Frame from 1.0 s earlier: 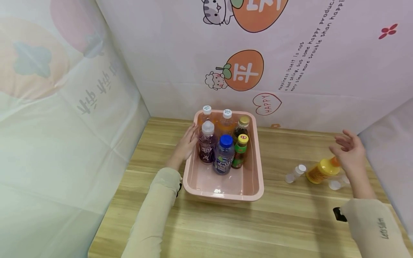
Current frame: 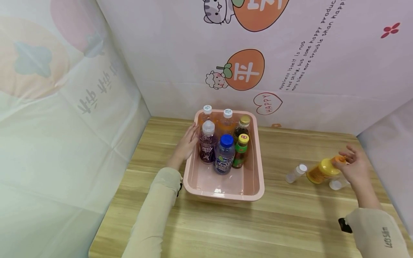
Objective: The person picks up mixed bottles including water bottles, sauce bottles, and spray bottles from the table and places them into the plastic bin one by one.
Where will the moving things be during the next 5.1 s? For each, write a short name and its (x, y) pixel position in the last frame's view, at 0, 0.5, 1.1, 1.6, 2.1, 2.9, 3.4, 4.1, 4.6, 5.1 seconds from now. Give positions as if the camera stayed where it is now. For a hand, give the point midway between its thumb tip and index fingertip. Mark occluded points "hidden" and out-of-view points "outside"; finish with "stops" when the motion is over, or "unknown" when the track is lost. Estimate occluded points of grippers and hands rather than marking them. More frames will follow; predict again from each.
yellow squeeze bottle with orange cap: (325, 170) (325, 170) (325, 170) (326, 171) (332, 163) (318, 145) (290, 143) (256, 149) (232, 156) (216, 162)
right hand: (343, 152) (342, 156) (343, 156) (343, 155) (353, 146) (345, 126) (312, 122) (267, 126) (236, 138) (217, 146)

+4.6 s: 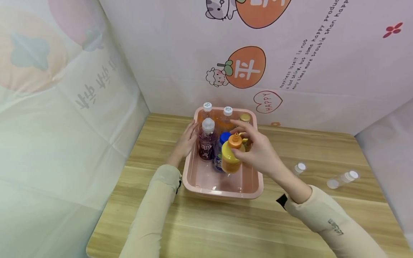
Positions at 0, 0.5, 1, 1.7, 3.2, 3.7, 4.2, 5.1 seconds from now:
yellow squeeze bottle with orange cap: (232, 154) (216, 160) (210, 160) (206, 161) stops
right hand: (236, 136) (217, 144) (211, 146) (207, 145) (205, 146) (206, 150) (205, 150) (213, 132)

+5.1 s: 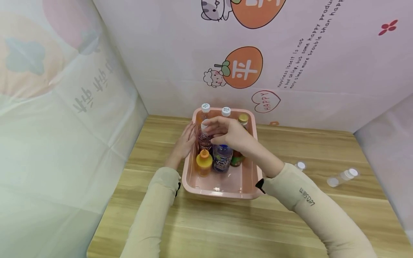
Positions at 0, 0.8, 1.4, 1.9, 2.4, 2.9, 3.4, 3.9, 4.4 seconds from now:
right hand: (211, 133) (274, 120) (302, 133) (309, 150) (307, 159) (302, 160) (304, 160) stops

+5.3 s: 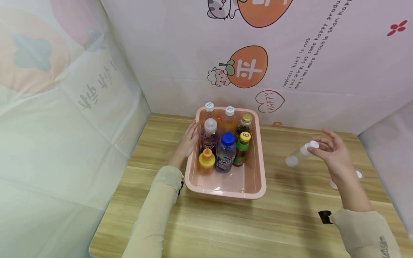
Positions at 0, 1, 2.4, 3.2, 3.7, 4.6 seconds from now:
small clear bottle with white cap: (302, 153) (285, 145) (243, 156) (232, 163) (226, 169) (223, 172)
right hand: (320, 138) (299, 127) (246, 141) (233, 151) (227, 158) (226, 166)

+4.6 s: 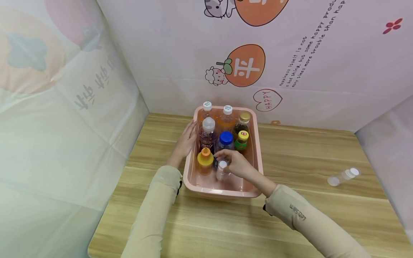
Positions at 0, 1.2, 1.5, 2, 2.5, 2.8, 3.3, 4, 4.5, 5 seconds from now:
right hand: (224, 164) (224, 171) (224, 171) (223, 171) (223, 170) (222, 168) (226, 156) (272, 128) (317, 123) (349, 132)

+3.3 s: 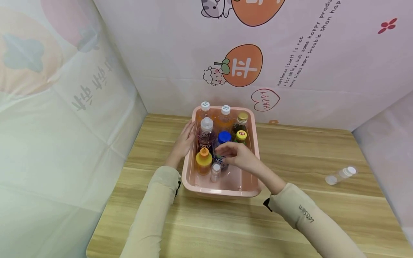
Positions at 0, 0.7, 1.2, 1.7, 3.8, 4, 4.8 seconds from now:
right hand: (224, 156) (270, 128) (314, 122) (346, 131) (352, 166) unknown

